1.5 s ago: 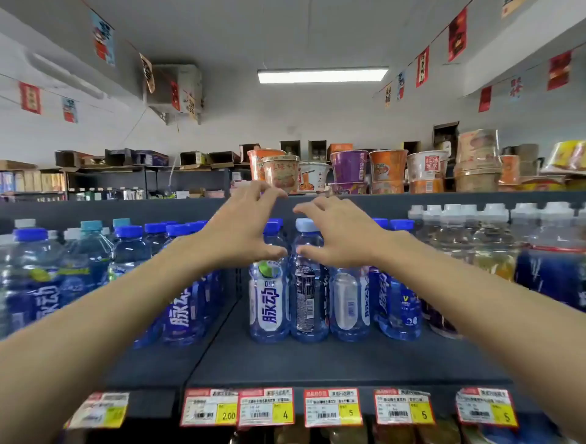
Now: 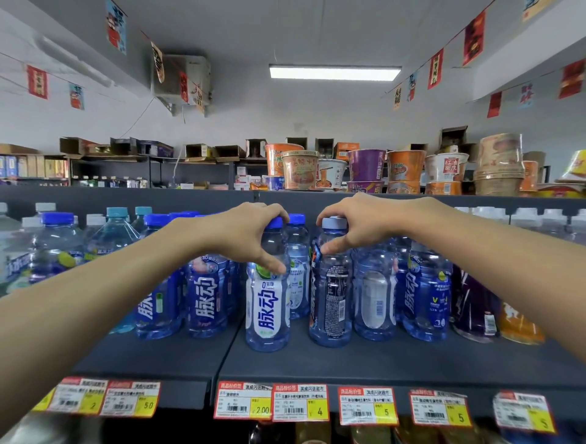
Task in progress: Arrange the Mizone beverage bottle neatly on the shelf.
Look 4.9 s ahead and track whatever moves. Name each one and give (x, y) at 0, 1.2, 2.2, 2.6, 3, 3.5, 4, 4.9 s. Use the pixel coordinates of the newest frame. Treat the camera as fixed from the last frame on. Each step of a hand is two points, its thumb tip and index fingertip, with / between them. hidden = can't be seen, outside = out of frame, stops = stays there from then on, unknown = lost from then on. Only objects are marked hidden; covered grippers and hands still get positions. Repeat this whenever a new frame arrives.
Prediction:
lime Mizone bottle with white label: (268, 288) (252, 290) (256, 287) stops
Mizone electrolyte bottle with dark label: (331, 286) (356, 294) stops
left hand: (286, 272)/(287, 220) (270, 272)/(275, 214) (291, 227)/(296, 221) (298, 227)/(298, 215) (299, 229)/(295, 216) (298, 229)/(298, 220) (301, 216)/(295, 208) (297, 195)/(292, 208)
right hand: (320, 252)/(317, 222) (347, 264)/(337, 235) (323, 218)/(331, 220) (327, 229)/(319, 219) (307, 230)/(342, 227) (322, 232)/(317, 229) (317, 205)/(322, 208) (328, 214)/(336, 215)

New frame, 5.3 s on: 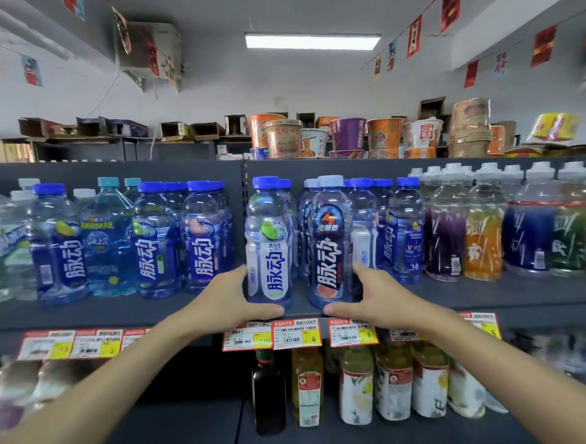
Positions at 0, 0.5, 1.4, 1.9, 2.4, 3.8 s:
lime Mizone bottle with white label: (269, 247) (277, 247) (282, 246) (314, 244) stops
Mizone electrolyte bottle with dark label: (331, 245) (328, 244) (328, 244) (343, 240) stops
peach Mizone bottle with white label: (363, 233) (363, 233) (363, 233) (363, 233) (356, 240) (381, 244)
lemon Mizone bottle with blue label: (405, 232) (405, 232) (405, 232) (405, 232) (402, 235) (441, 241)
left hand: (285, 313)/(272, 277) (291, 312)/(278, 272) (298, 297)/(249, 224) (396, 244)/(392, 187) (380, 224)/(367, 174) (415, 239)/(401, 172)
right hand: (323, 309)/(329, 274) (326, 308)/(328, 268) (337, 301)/(342, 256) (413, 223)/(419, 192) (393, 226)/(395, 176) (438, 234)/(423, 175)

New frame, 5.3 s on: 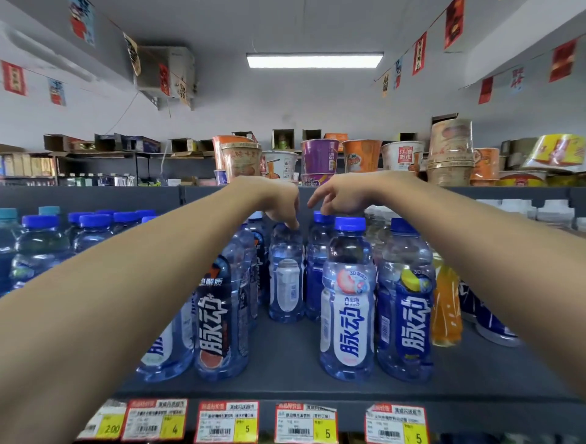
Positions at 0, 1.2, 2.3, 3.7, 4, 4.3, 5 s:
peach Mizone bottle with white label: (348, 301) (348, 301) (348, 301) (288, 298) (287, 297) (290, 296) (288, 290)
lemon Mizone bottle with blue label: (405, 301) (405, 301) (405, 301) (371, 300) (343, 299) (342, 299) (342, 291)
lemon Mizone bottle with blue label: (319, 267) (318, 276) (318, 276) (330, 287) hidden hidden hidden
left hand: (299, 226)/(289, 220) (299, 232)/(289, 216) (291, 249)/(293, 213) (319, 248)/(299, 219) (310, 299)/(300, 204) (316, 309)/(285, 209) (304, 386)/(284, 316)
right hand: (322, 212)/(306, 209) (312, 219)/(318, 220) (316, 229)/(312, 218) (334, 190)/(321, 206) (334, 186)/(319, 199) (333, 221)/(332, 212) (339, 386)/(352, 324)

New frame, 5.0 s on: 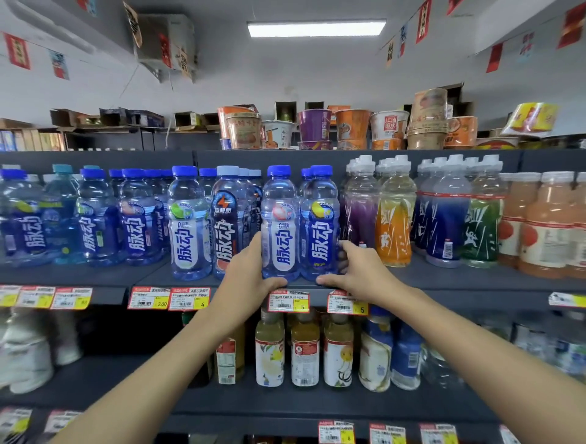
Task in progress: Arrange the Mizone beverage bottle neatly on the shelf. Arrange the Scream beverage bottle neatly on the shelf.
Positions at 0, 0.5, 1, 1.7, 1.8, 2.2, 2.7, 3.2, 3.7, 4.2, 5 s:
purple Scream bottle: (362, 213) (362, 213) (362, 213) (362, 213) (362, 213) (362, 213) (362, 213) (362, 213) (363, 213) (380, 217) (377, 217)
orange Scream bottle: (396, 213) (396, 213) (396, 213) (396, 213) (396, 213) (396, 213) (396, 213) (396, 213) (404, 212) (432, 216) (440, 215)
left hand: (289, 282)/(275, 236) (285, 284)/(269, 232) (284, 284)/(270, 234) (281, 280)/(268, 240) (281, 280)/(266, 241) (279, 282)/(259, 239) (292, 270)/(276, 228) (387, 253)/(347, 221) (375, 254)/(348, 236) (407, 259)/(366, 235) (388, 259)/(362, 231)
right hand: (314, 283)/(326, 248) (316, 278)/(326, 258) (310, 279)/(322, 256) (309, 279)/(319, 256) (309, 279)/(318, 257) (311, 278)/(321, 257) (318, 272)/(328, 245) (395, 240)/(413, 228) (390, 247)/(405, 240) (414, 259)/(429, 240) (413, 264)/(434, 242)

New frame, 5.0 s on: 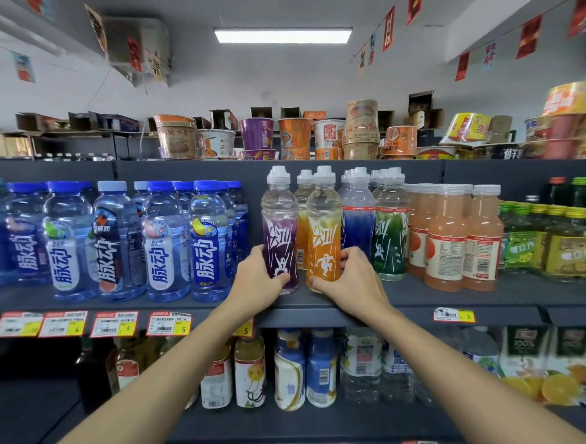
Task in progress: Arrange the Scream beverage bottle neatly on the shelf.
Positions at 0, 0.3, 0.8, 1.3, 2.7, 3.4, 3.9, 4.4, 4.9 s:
purple Scream bottle: (279, 232) (281, 231) (293, 232) (344, 232) (339, 237) stops
orange Scream bottle: (324, 231) (327, 231) (370, 233) (396, 232) (367, 237) stops
purple Scream bottle: (271, 220) (271, 220) (271, 220) (271, 220) (277, 226) (279, 225) (279, 226) (277, 230) (275, 229)
left hand: (288, 274)/(268, 245) (297, 275)/(271, 248) (309, 276)/(288, 256) (358, 277)/(337, 255) (288, 219)/(280, 176) (290, 202)/(281, 176) (281, 197)/(274, 183) (280, 196)/(292, 171) (282, 225)/(286, 171)
right hand: (308, 280)/(336, 256) (312, 270)/(339, 251) (350, 274)/(384, 259) (374, 260)/(407, 230) (308, 190)/(306, 177) (293, 176)/(315, 170) (295, 187)/(322, 180) (302, 200)/(312, 175) (308, 212)/(307, 172)

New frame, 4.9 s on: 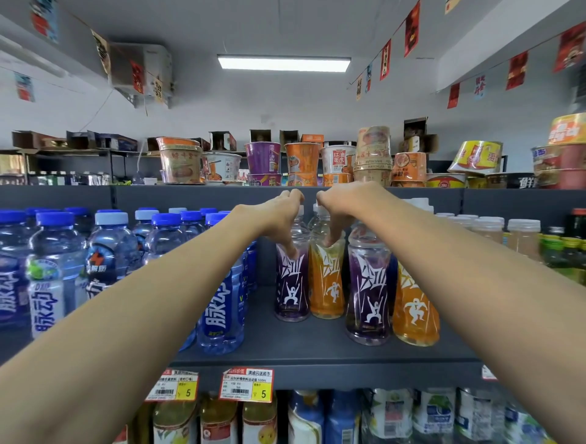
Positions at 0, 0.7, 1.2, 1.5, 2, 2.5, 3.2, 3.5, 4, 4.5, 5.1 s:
purple Scream bottle: (369, 276) (369, 276) (369, 276) (369, 276) (369, 276) (369, 271) (299, 273) stops
orange Scream bottle: (416, 291) (416, 291) (416, 291) (416, 291) (416, 291) (445, 282) (351, 284) (350, 282) (356, 285) stops
left hand: (299, 260)/(302, 200) (299, 259)/(302, 194) (303, 269)/(294, 191) (299, 276)/(294, 198) (328, 253)/(297, 213) (380, 313)/(346, 276) (311, 322)/(280, 286) (315, 342)/(284, 299) (313, 353)/(286, 301) (310, 350)/(283, 301) (311, 351)/(282, 302)
right hand: (329, 247)/(325, 202) (322, 252)/(328, 205) (321, 224)/(334, 188) (336, 255)/(338, 208) (367, 266)/(372, 231) (403, 296)/(444, 272) (323, 313)/(357, 268) (329, 350)/(345, 301) (338, 359)/(343, 307) (336, 353)/(346, 308) (335, 351)/(344, 310)

